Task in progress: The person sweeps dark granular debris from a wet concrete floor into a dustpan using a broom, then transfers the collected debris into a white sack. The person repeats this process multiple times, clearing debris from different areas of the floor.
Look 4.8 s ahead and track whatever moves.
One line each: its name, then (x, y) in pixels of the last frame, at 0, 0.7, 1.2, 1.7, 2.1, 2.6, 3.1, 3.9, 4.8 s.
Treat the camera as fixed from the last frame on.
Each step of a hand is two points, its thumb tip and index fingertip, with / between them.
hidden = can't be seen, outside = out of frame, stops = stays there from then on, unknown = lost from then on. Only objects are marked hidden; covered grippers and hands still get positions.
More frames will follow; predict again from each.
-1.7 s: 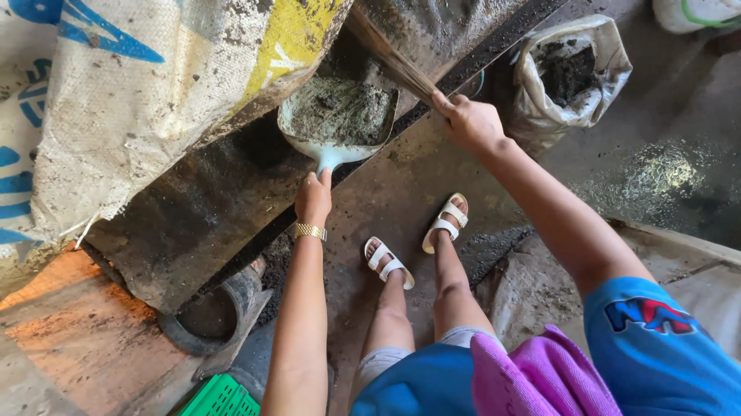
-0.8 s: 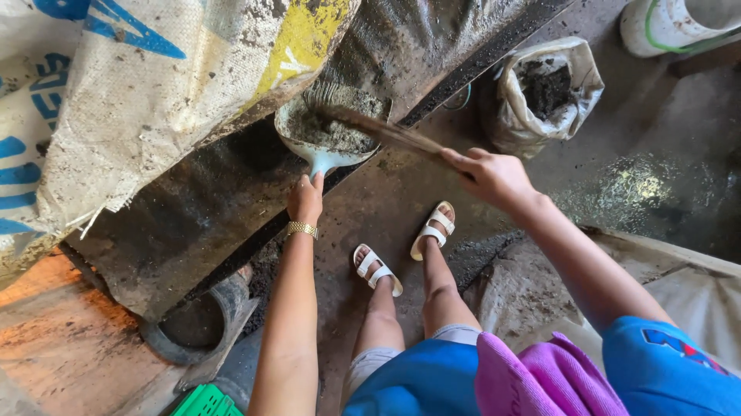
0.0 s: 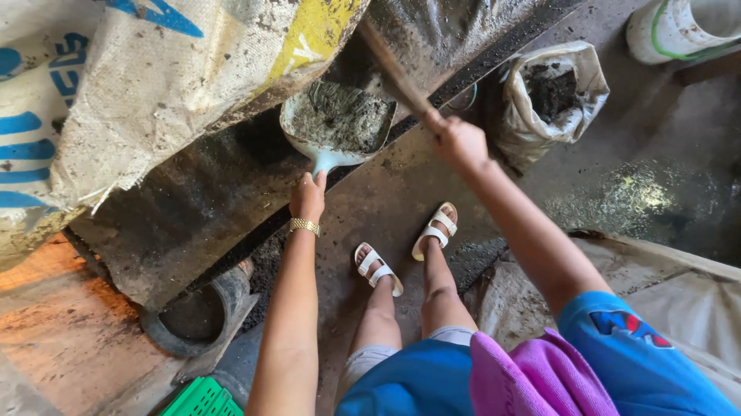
light blue dustpan: (337, 125) (334, 123) (334, 122) (333, 125) (319, 139) (262, 208) (258, 206) (255, 196) (253, 194)
brown stick hand broom: (397, 75) (391, 127) (392, 86) (392, 71) (399, 102) (335, 149) (313, 170) (320, 141) (289, 198)
left hand: (322, 170)/(315, 182) (321, 169)/(315, 179) (320, 169)/(314, 178) (320, 169)/(314, 179) (307, 192)/(305, 196) (264, 263)/(262, 264) (258, 259)/(257, 265) (251, 244)/(249, 251) (248, 238)/(243, 240)
right hand: (437, 137)/(427, 111) (439, 187)/(427, 160) (432, 150)/(424, 121) (425, 128)/(418, 100) (441, 163)/(442, 125) (370, 203)/(366, 175) (360, 226)/(352, 200) (364, 182)/(350, 155) (357, 244)/(343, 216)

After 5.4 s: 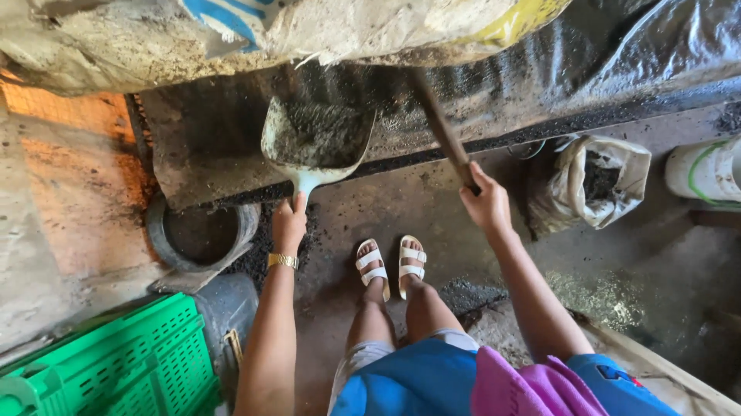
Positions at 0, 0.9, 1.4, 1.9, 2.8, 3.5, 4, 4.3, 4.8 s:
light blue dustpan: (315, 143) (341, 140) (214, 226) (144, 232) (209, 247) (208, 244) (215, 247) stops
brown stick hand broom: (443, 133) (470, 166) (331, 177) (233, 148) (225, 142) (216, 166) (251, 198) (256, 193) (265, 187)
left hand: (300, 193)/(301, 205) (335, 195)/(344, 210) (236, 278)/(256, 286) (171, 290)/(192, 297) (216, 299)/(222, 305) (220, 289)/(227, 298) (231, 293)/(236, 301) stops
right hand: (461, 188)/(471, 162) (489, 238)/(497, 218) (370, 226)/(370, 202) (262, 197)/(263, 170) (283, 182)/(271, 159) (275, 197)/(259, 176) (318, 207)/(294, 199) (325, 200)/(300, 193) (333, 191)/(309, 180)

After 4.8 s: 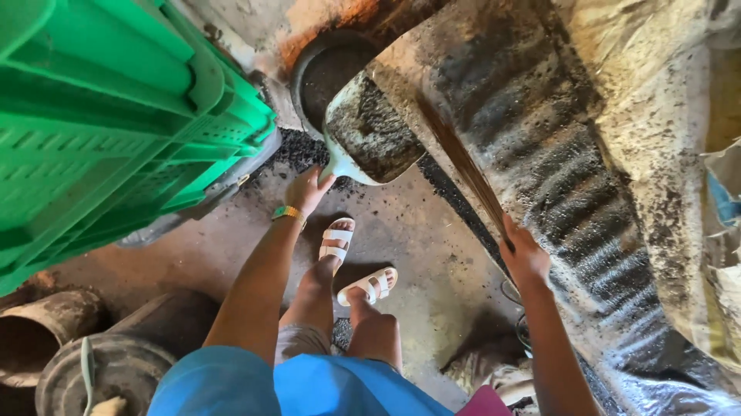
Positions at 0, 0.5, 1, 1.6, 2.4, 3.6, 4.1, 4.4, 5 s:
light blue dustpan: (370, 135) (368, 136) (368, 133) (367, 132) (367, 130) (370, 131) (372, 131) (371, 130) (362, 122)
brown stick hand broom: (465, 166) (471, 178) (456, 162) (440, 161) (421, 132) (431, 152) (445, 131) (437, 158) (539, 120)
left hand: (335, 175)/(320, 178) (336, 175)/(320, 179) (335, 173)/(319, 177) (339, 174)/(322, 177) (337, 171)/(321, 176) (337, 170)/(323, 174) (337, 170)/(322, 173) (339, 170)/(324, 174) (320, 167)/(308, 169)
right hand: (499, 238)/(500, 212) (512, 245)/(509, 221) (494, 225)/(491, 201) (476, 222)/(472, 196) (456, 199)/(457, 170) (457, 220)/(454, 191) (468, 204)/(471, 178) (457, 217)/(460, 199) (520, 183)/(530, 171)

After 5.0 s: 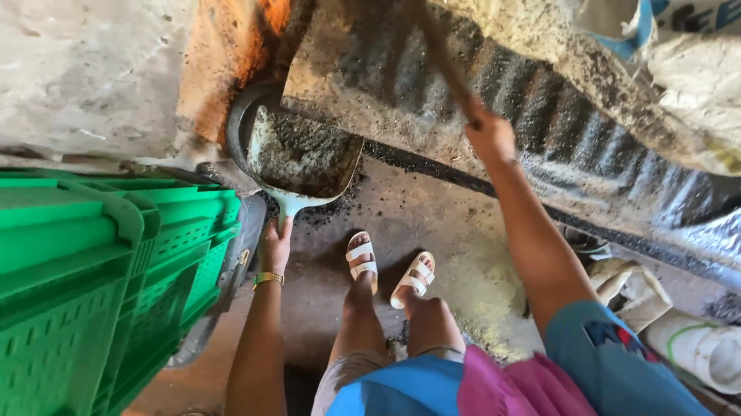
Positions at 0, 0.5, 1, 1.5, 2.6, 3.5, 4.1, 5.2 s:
light blue dustpan: (302, 157) (302, 160) (334, 168) (343, 131) (343, 130) (344, 132) (356, 161) (363, 160)
brown stick hand broom: (443, 64) (482, 103) (495, 107) (490, 116) (450, 110) (439, 111) (451, 127) (441, 100)
left hand: (290, 215)/(282, 222) (288, 218)/(284, 226) (314, 221)/(307, 223) (322, 185)/(312, 192) (325, 181)/(315, 188) (324, 182)/(314, 192) (338, 209)/(328, 214) (352, 209)/(340, 217)
right hand: (463, 127)/(466, 111) (481, 169)/(494, 141) (484, 170)/(495, 149) (467, 181)/(481, 160) (457, 183)/(467, 155) (442, 181)/(451, 151) (477, 195)/(480, 162) (475, 149)/(478, 131)

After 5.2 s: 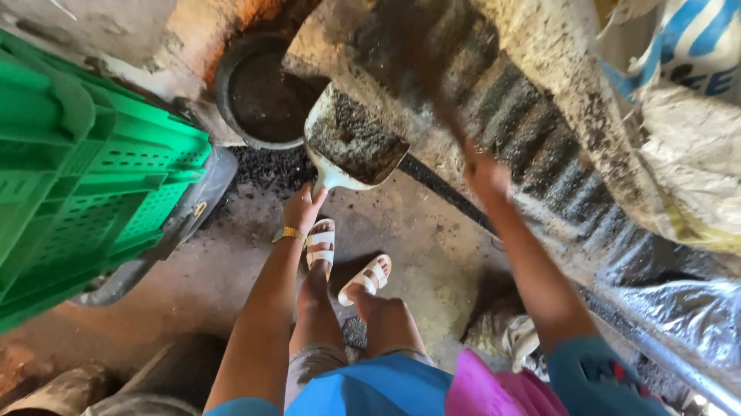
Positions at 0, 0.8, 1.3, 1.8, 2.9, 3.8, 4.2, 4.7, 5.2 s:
light blue dustpan: (352, 142) (354, 139) (356, 139) (399, 156) (589, 371) (583, 354) (580, 350) (583, 351) (593, 355)
brown stick hand broom: (443, 104) (419, 131) (419, 128) (516, 253) outside (611, 410) (602, 402) (601, 400) outside
left hand: (328, 187)/(314, 193) (329, 185)/(317, 192) (324, 185)/(311, 188) (351, 193)/(338, 193) (570, 355)/(558, 338) (578, 347)/(572, 333) (576, 347)/(569, 335) (581, 355)/(571, 343) (590, 351)/(579, 347)
right hand: (463, 161)/(470, 144) (448, 181)/(444, 150) (459, 180)/(453, 166) (490, 324)/(519, 303) outside outside outside outside/(587, 413) outside

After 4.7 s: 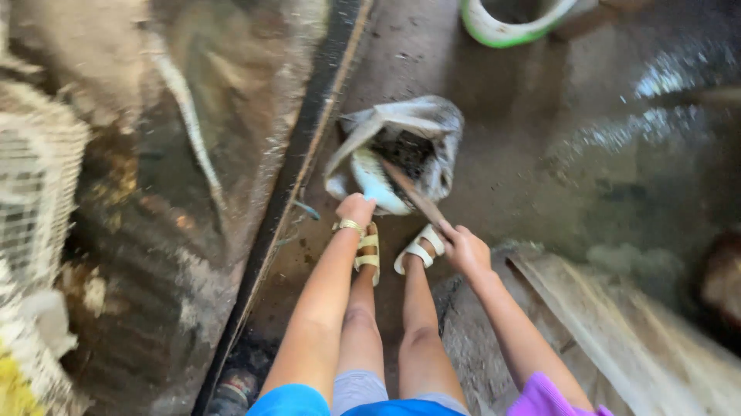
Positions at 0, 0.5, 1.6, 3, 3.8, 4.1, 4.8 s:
light blue dustpan: (376, 181) (369, 188) (317, 280) outside outside outside outside
brown stick hand broom: (418, 196) (450, 235) (473, 256) outside outside outside outside
left hand: (375, 198)/(365, 203) (357, 205)/(359, 211) (291, 317)/(295, 333) outside outside outside outside
right hand: (441, 240)/(437, 223) (477, 271)/(469, 251) (510, 309)/(515, 285) outside outside outside outside

